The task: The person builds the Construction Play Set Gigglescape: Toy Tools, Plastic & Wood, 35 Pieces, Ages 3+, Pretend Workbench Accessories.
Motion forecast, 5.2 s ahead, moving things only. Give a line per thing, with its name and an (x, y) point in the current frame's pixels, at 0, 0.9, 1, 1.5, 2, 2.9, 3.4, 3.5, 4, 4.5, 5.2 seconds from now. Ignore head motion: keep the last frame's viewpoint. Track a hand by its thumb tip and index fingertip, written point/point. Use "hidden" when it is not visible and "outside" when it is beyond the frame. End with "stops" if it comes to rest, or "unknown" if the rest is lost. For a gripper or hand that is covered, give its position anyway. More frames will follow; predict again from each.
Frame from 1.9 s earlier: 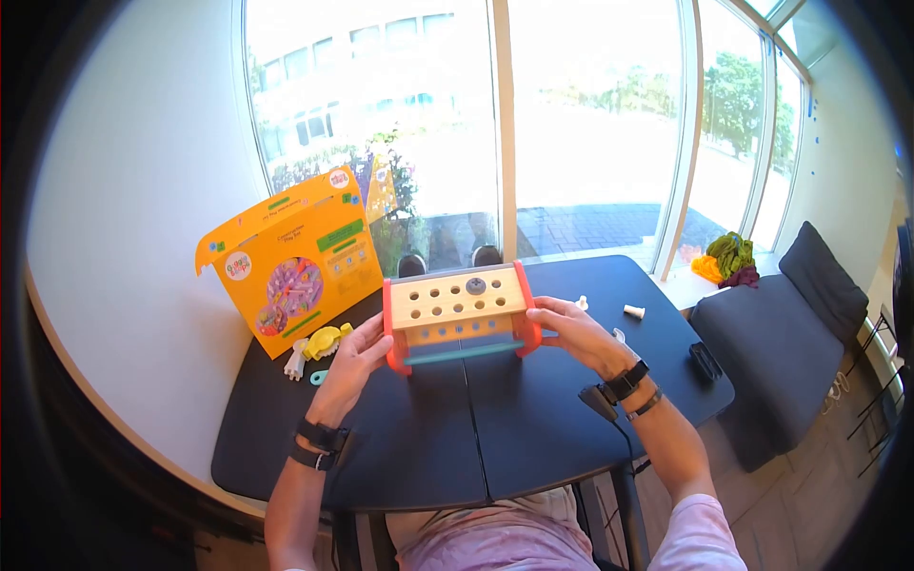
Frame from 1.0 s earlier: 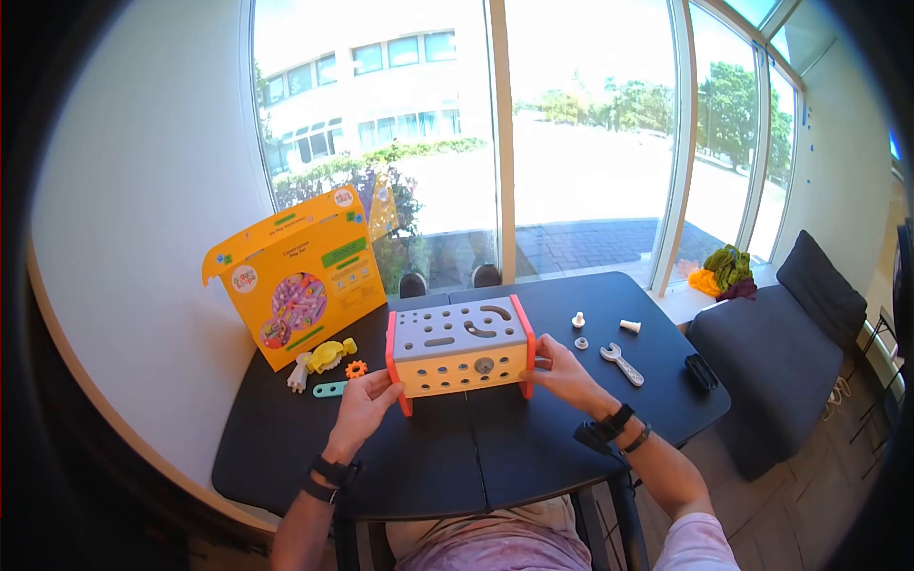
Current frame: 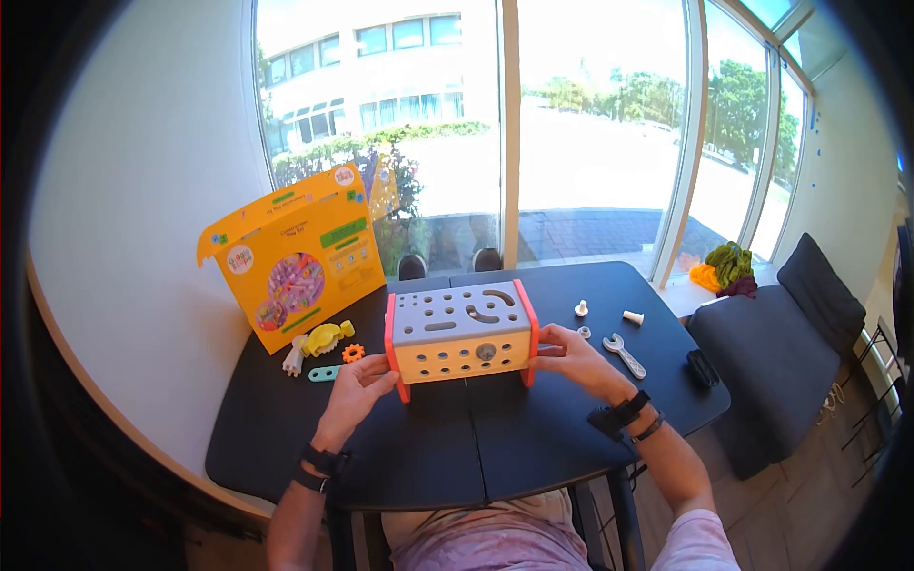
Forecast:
orange gear: (353, 353) (353, 353) (353, 353) (353, 353) (363, 357) (378, 343) (438, 358) stops
white toy bolt: (633, 317) (633, 317) (633, 317) (628, 324) (611, 316) (519, 366) (474, 380) (466, 378) (447, 369) stops
left hand: (397, 374)/(399, 358) (347, 356)/(348, 343) (337, 350)/(338, 339) (337, 357)/(335, 349) (360, 362)/(355, 350) (372, 345)/(367, 334) (427, 362)/(425, 351) (432, 364)/(431, 353) (430, 362)/(428, 353) (409, 318)/(400, 294) (409, 317)/(412, 300)
right hand: (531, 363)/(526, 340) (598, 322)/(593, 307) (618, 321)/(610, 301) (634, 332)/(632, 322) (600, 320)/(602, 316) (536, 372)/(528, 363) (488, 403)/(478, 391) (480, 401)/(469, 389) (455, 385)/(447, 376) (447, 378)/(448, 362) (449, 368)/(464, 356)

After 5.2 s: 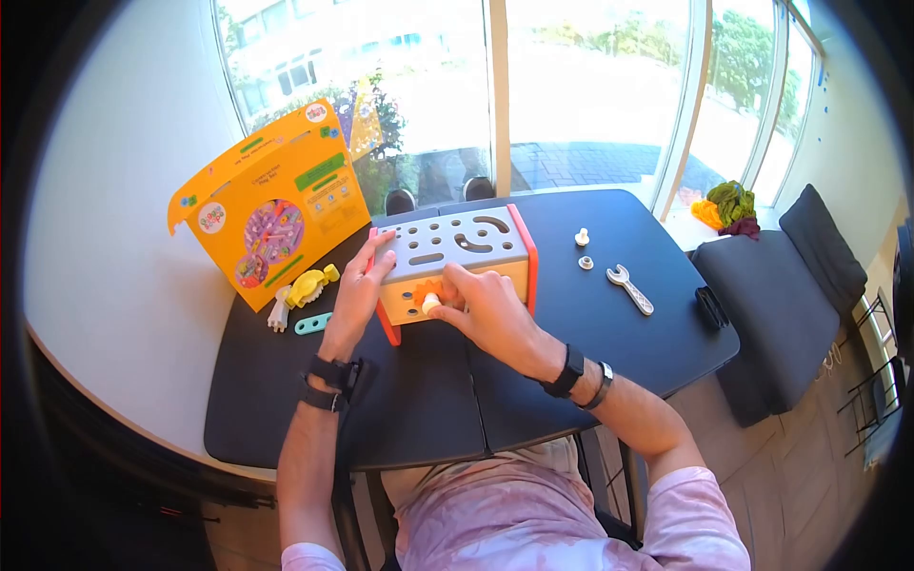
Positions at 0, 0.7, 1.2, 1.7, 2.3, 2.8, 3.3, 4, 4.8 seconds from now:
white toy bolt: (581, 237) (581, 237) (581, 237) (581, 237) (569, 224) (559, 214) (500, 231) stops
left hand: (391, 253)/(394, 234) (391, 253)/(394, 233) (389, 252)/(392, 235) (390, 253)/(391, 236) (390, 254)/(386, 232) (400, 283)/(380, 237) stops
right hand: (437, 307)/(453, 293) (459, 353)/(489, 355) (485, 345)/(510, 347) (567, 239)/(570, 235) (586, 244)/(579, 243) (560, 218)/(558, 213) (509, 230)/(502, 219) (500, 232)/(510, 230) (498, 223)/(507, 229)

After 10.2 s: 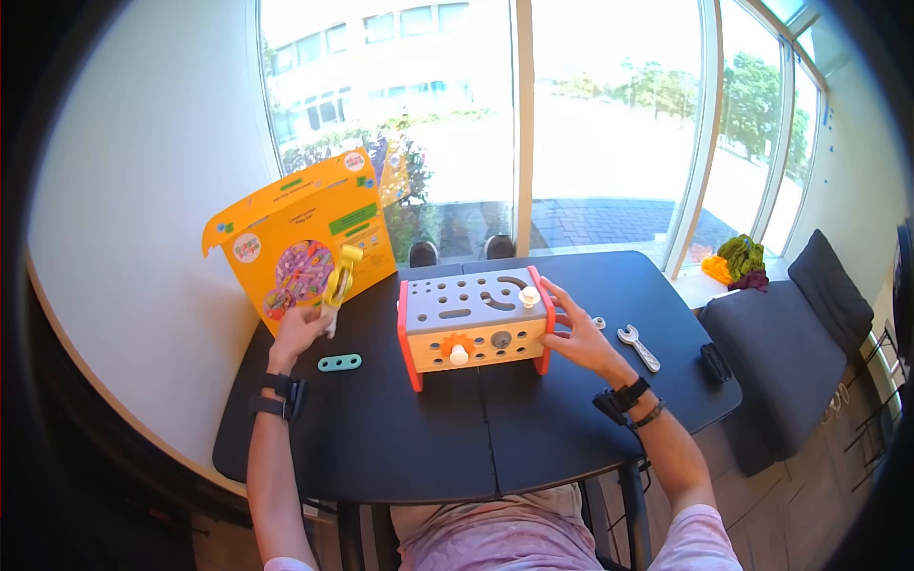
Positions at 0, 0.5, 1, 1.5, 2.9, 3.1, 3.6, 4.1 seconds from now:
toy workbench with red sides: (476, 320) (474, 320) (475, 321) (474, 323) (478, 312) (478, 306) (476, 295) (474, 287)
yellow toy circular saw: (338, 285) (404, 250) (409, 264) (411, 263) (443, 238) stops
left hand: (332, 320)/(330, 327) (414, 277)/(415, 261) (417, 287)/(417, 272) (421, 290)/(419, 274) (414, 368)/(415, 339) (425, 369)/(424, 335) (445, 365)/(440, 325) (449, 356)/(440, 317)
right hand: (542, 338)/(543, 278) (542, 338)/(543, 277) (543, 337)/(543, 278) (544, 340)/(543, 278) (548, 317)/(546, 309) (547, 302)/(544, 292) (542, 279)/(538, 272) (538, 271)/(534, 264)

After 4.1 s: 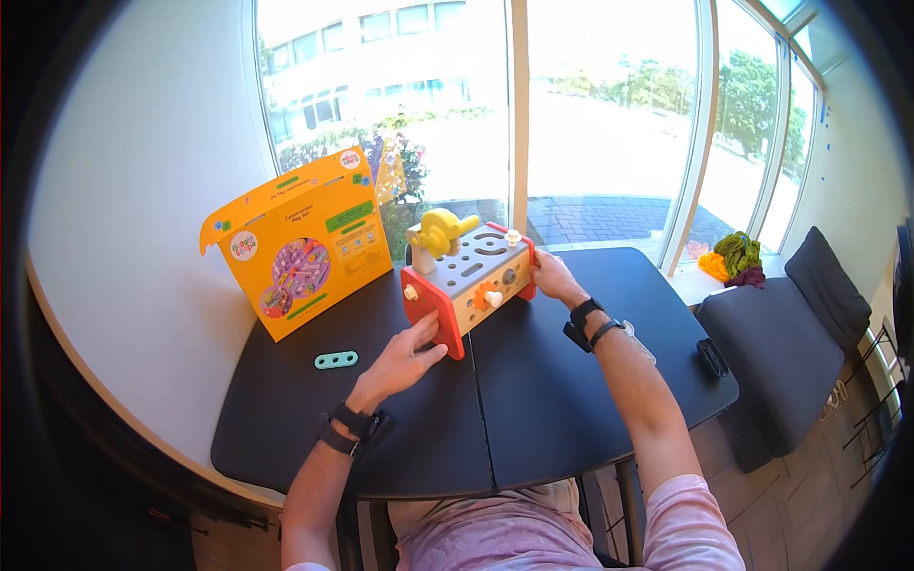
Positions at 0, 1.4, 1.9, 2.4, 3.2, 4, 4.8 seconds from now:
teal three-hole strip: (336, 360) (417, 303) (442, 279) stops
left hand: (444, 349)/(435, 311) (405, 322)/(399, 303) (424, 294)/(426, 274) (423, 290)/(420, 276) (426, 294)/(422, 277) stops
right hand: (533, 266)/(529, 259) (476, 289)/(473, 275) stops

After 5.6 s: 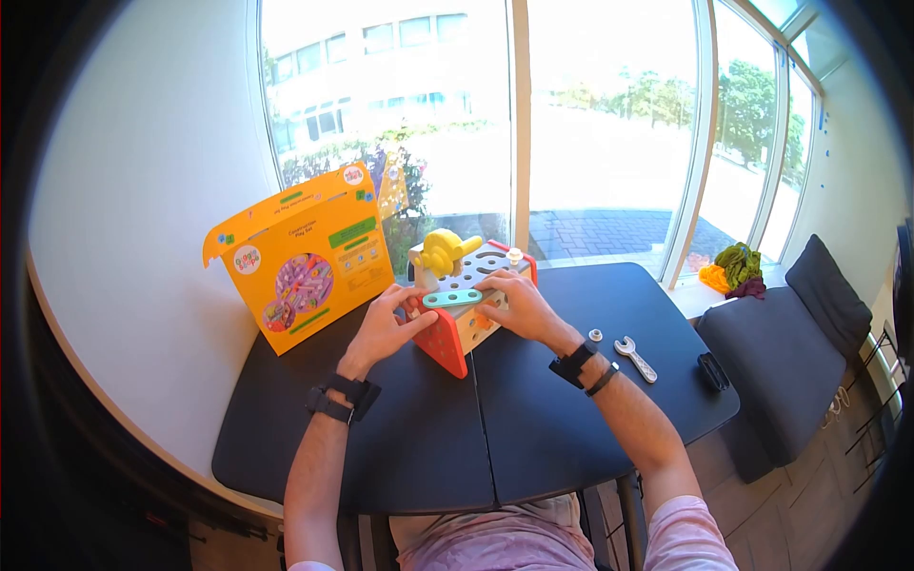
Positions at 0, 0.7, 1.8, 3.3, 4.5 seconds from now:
gray toy wrench: (636, 360) (636, 360) (636, 360) (525, 336) (508, 329)
left hand: (434, 320)/(427, 294) (420, 361)/(415, 342) (453, 411)/(452, 368) stops
right hand: (481, 310)/(477, 290) (569, 329)/(573, 321) (482, 373)/(481, 343) (557, 346)/(544, 344) (530, 340)/(510, 325)

